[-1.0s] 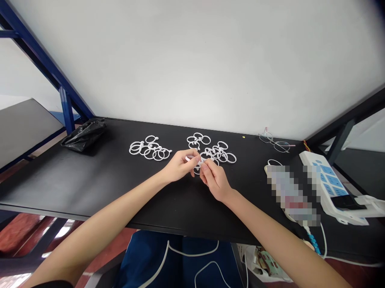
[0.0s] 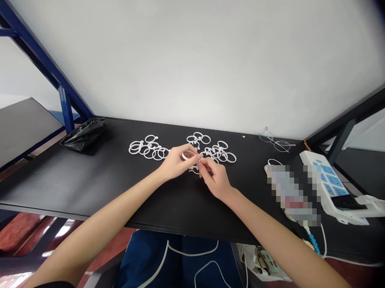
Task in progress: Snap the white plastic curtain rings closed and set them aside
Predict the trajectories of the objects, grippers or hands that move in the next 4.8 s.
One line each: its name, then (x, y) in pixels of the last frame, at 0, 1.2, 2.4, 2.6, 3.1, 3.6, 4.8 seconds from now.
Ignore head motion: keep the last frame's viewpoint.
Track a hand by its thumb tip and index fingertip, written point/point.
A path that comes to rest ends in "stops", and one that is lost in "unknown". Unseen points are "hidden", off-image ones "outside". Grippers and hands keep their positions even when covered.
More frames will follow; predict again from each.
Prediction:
white plastic curtain ring: (190, 156) (181, 155) (179, 152) hidden hidden hidden hidden
left hand: (202, 156)/(197, 158) (185, 154)/(185, 155) (182, 154)/(182, 152) (182, 153)/(181, 152) (181, 152)/(180, 152) (179, 152)/(180, 152) (191, 157)/(199, 154)
right hand: (199, 165)/(199, 170) (197, 165)/(195, 166) (198, 166)/(200, 167) (199, 166)/(200, 167) (200, 165)/(201, 166) (198, 165)/(201, 167) (201, 164)/(206, 166)

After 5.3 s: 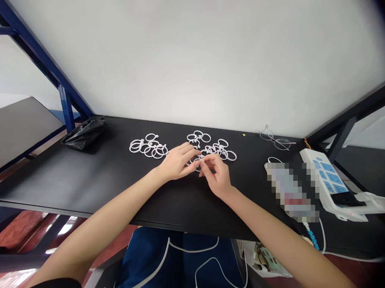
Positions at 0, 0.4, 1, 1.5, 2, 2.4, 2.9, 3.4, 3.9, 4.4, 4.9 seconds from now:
white plastic curtain ring: (196, 161) (197, 161) (196, 161) (196, 159) (196, 159) (196, 159) (193, 158) (193, 160) (194, 160) (172, 155) (173, 156)
white plastic curtain ring: (198, 167) (198, 167) (198, 167) (198, 167) (198, 167) (198, 167) (198, 167) (198, 167) (198, 167) (198, 167) (196, 159)
left hand: (200, 161)/(200, 158) (193, 159)/(194, 165) (192, 158)/(193, 163) (194, 156)/(193, 164) (194, 157)/(196, 161) (194, 157)/(194, 161) (199, 156)/(197, 157) (194, 156)/(194, 161) (194, 157)/(193, 162) (177, 145)/(172, 147) (174, 143)/(173, 143)
right hand: (201, 163)/(202, 164) (200, 164)/(204, 176) (198, 164)/(201, 173) (197, 166)/(202, 174) (197, 165)/(201, 173) (199, 164)/(197, 162) (201, 162)/(197, 161) (198, 164)/(200, 170) (198, 165)/(199, 170) (192, 173)/(186, 169) (197, 168)/(191, 169)

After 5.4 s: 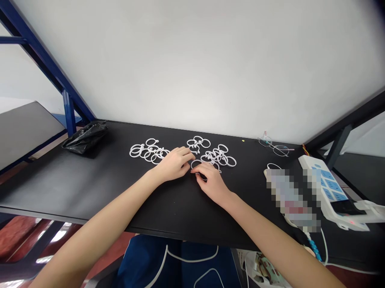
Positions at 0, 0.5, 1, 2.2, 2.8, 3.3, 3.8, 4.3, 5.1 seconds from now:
left hand: (185, 161)/(192, 162) (190, 168)/(194, 171) (186, 170)/(187, 172) (192, 171)/(188, 172) (194, 163)/(191, 168) (195, 163)/(191, 169) (196, 161)/(193, 168) (193, 157)/(199, 161) (197, 159)/(198, 164)
right hand: (200, 173)/(191, 175) (202, 175)/(194, 178) (204, 174)/(195, 176) (202, 172)/(197, 177) (203, 168)/(197, 171) (203, 169)/(198, 174) (204, 169)/(197, 174) (198, 168)/(196, 171) (196, 169)/(195, 176)

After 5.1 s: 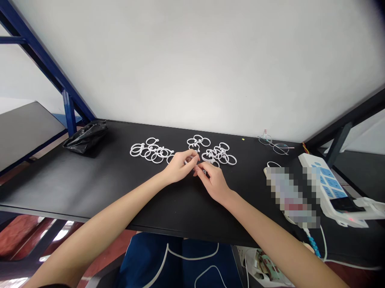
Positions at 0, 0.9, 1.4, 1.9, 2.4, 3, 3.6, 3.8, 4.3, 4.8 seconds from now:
white plastic curtain ring: (192, 162) (192, 163) (192, 163) (192, 164) (191, 160) (183, 152) (176, 153) (173, 153) (167, 154) (167, 154)
left hand: (198, 158)/(198, 163) (193, 159)/(193, 169) (198, 161)/(198, 164) (198, 160)/(196, 165) (200, 162)/(200, 155) (191, 152)/(189, 148) (179, 153)/(179, 153) (177, 153)/(177, 153) (193, 162)/(194, 152) (194, 164)/(194, 159)
right hand: (196, 167)/(196, 175) (195, 167)/(195, 174) (197, 166)/(196, 168) (198, 165)/(197, 170) (201, 163)/(198, 163) (206, 161)/(201, 159) (206, 163)/(200, 162) stops

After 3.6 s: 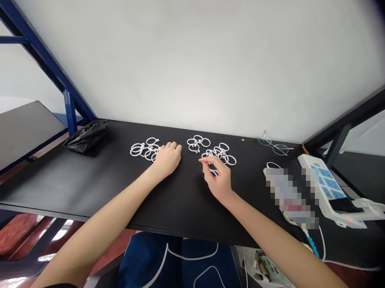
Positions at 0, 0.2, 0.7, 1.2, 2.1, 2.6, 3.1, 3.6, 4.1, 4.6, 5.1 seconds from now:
white plastic curtain ring: (176, 153) (173, 153) (167, 153) stops
white plastic curtain ring: (194, 147) (194, 147) (194, 147) (194, 149) (193, 156) (198, 151) (196, 156) (196, 156) (193, 159) (193, 164) (194, 165)
left hand: (179, 153)/(179, 153) (177, 153)/(177, 153) (193, 162)/(194, 153) (194, 164)/(194, 159) (192, 160)/(191, 163) (198, 159)/(196, 161) (196, 158)/(192, 163) (196, 159)/(193, 163) (198, 163)/(197, 158) (195, 161)/(192, 166) (194, 163)/(190, 168)
right hand: (205, 163)/(200, 162) (206, 163)/(200, 163) (206, 164)/(199, 163) (207, 164)/(199, 163) (207, 164)/(200, 163) (205, 161)/(205, 152) (202, 164)/(202, 159) (205, 162)/(202, 159) (201, 166)/(196, 163) (199, 167)/(196, 169) (198, 168)/(196, 172)

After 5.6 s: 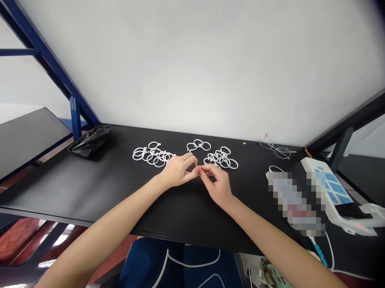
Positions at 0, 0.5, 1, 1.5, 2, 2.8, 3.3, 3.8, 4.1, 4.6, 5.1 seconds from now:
white plastic curtain ring: (193, 166) (196, 162) (191, 159) (183, 162) hidden hidden hidden hidden hidden hidden hidden
white plastic curtain ring: (192, 146) (192, 146) (192, 146) (192, 146) (192, 146) (192, 146) (192, 146) (192, 146) (192, 146) (198, 156) (196, 159)
left hand: (198, 166)/(195, 167) (199, 165)/(202, 160) (197, 160)/(196, 159) (191, 162)/(187, 164) (187, 161)/(185, 163) (189, 160)/(188, 159) (194, 164)/(190, 150) (197, 169)/(194, 155) (199, 173)/(199, 157) (199, 173)/(198, 165) (195, 165)/(194, 168)

